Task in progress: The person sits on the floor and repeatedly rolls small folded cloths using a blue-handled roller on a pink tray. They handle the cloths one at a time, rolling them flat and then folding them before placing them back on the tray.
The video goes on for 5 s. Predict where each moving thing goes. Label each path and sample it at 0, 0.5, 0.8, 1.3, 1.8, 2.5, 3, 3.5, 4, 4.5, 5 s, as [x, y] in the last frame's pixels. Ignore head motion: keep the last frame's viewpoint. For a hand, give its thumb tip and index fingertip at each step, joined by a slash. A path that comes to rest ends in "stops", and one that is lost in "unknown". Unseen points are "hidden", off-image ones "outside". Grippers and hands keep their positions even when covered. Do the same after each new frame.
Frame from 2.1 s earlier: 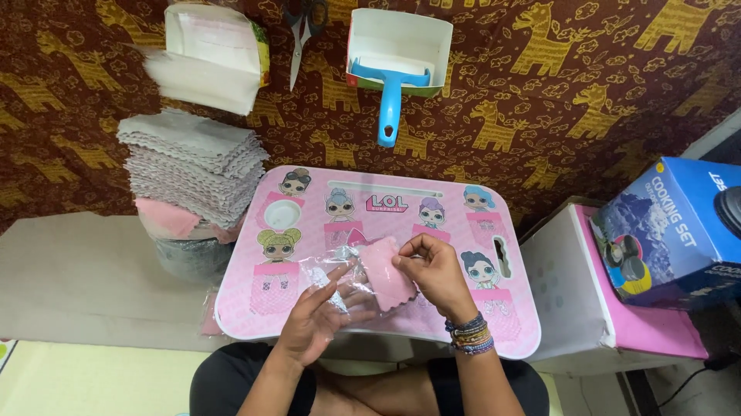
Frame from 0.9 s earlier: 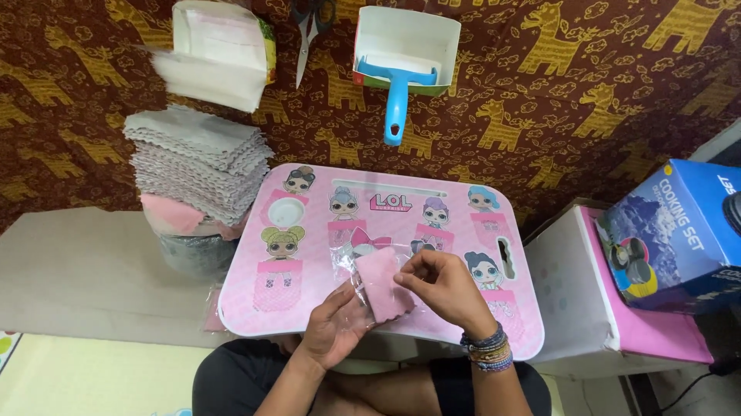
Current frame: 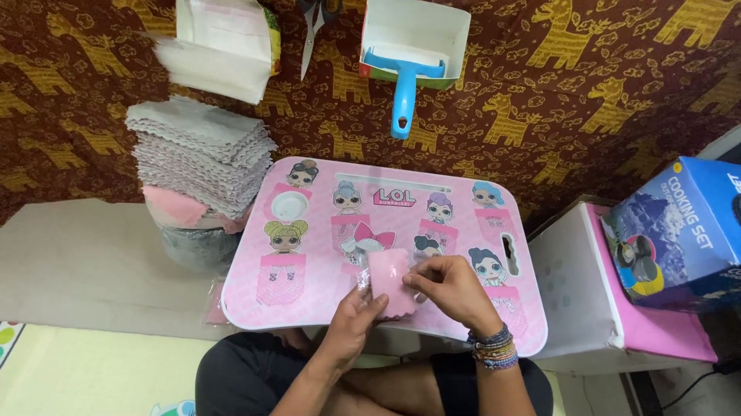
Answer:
pink cloth in clear plastic bag: [391, 282] [387, 280] [389, 277] [383, 277] [373, 270] [380, 276] [380, 276] [380, 278] [389, 280] [395, 283] [394, 288]
left hand: [386, 296]/[391, 275] [393, 298]/[395, 275] [393, 298]/[397, 275] [380, 288]/[393, 284] [379, 281]/[383, 271] [354, 261]/[356, 259] [350, 256]/[357, 249] [351, 256]/[355, 246] [367, 256]/[368, 247] [379, 262]/[379, 252] [385, 267]/[386, 256]
right hand: [403, 277]/[405, 285] [404, 281]/[403, 283] [404, 279]/[398, 281] [406, 281]/[397, 273] [403, 285]/[407, 278] [415, 280]/[412, 280] [410, 290]/[413, 291] [409, 286]/[413, 288] [423, 265]/[420, 255] [421, 271]/[419, 254] [418, 274]/[414, 258]

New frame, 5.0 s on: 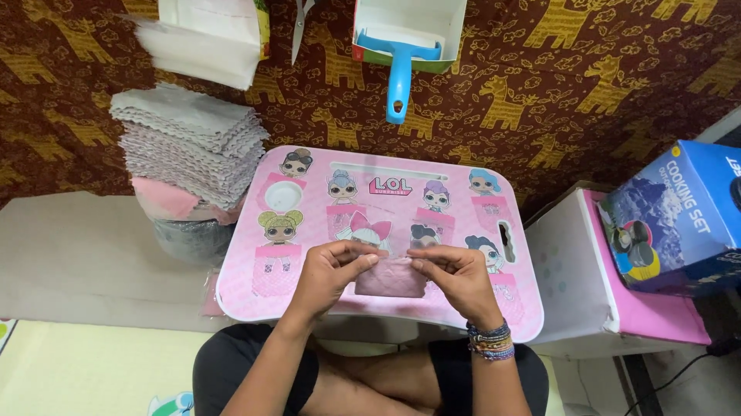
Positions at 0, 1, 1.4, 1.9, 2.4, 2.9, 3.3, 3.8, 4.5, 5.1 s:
left hand: [381, 256]/[382, 246] [353, 265]/[363, 263] [348, 265]/[362, 259] [362, 288]/[372, 240] [383, 268]/[385, 250] [379, 268]/[384, 249] [374, 279]/[368, 232] [391, 282]/[393, 260] stops
right hand: [414, 263]/[410, 247] [431, 271]/[418, 268] [431, 301]/[420, 244] [418, 271]/[417, 256] [420, 269]/[428, 228] [411, 280]/[409, 255] [415, 277]/[411, 259] [412, 279]/[411, 258] [403, 278]/[403, 258] [402, 279]/[403, 262]

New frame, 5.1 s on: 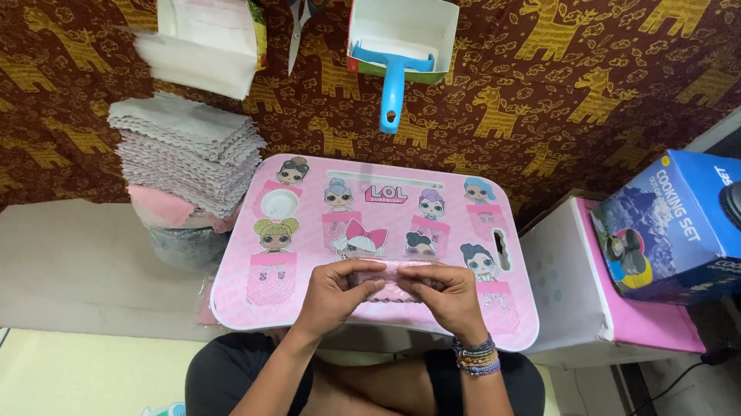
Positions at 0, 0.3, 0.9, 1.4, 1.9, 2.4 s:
left hand: [386, 284]/[387, 265] [387, 283]/[388, 262] [375, 273]/[350, 220] [370, 275]/[354, 229] [373, 266]/[371, 244] [369, 262]/[365, 241]
right hand: [397, 287]/[398, 270] [393, 282]/[395, 263] [409, 264]/[407, 248] [416, 261]/[411, 250] [396, 269]/[408, 243] [416, 256]/[412, 247]

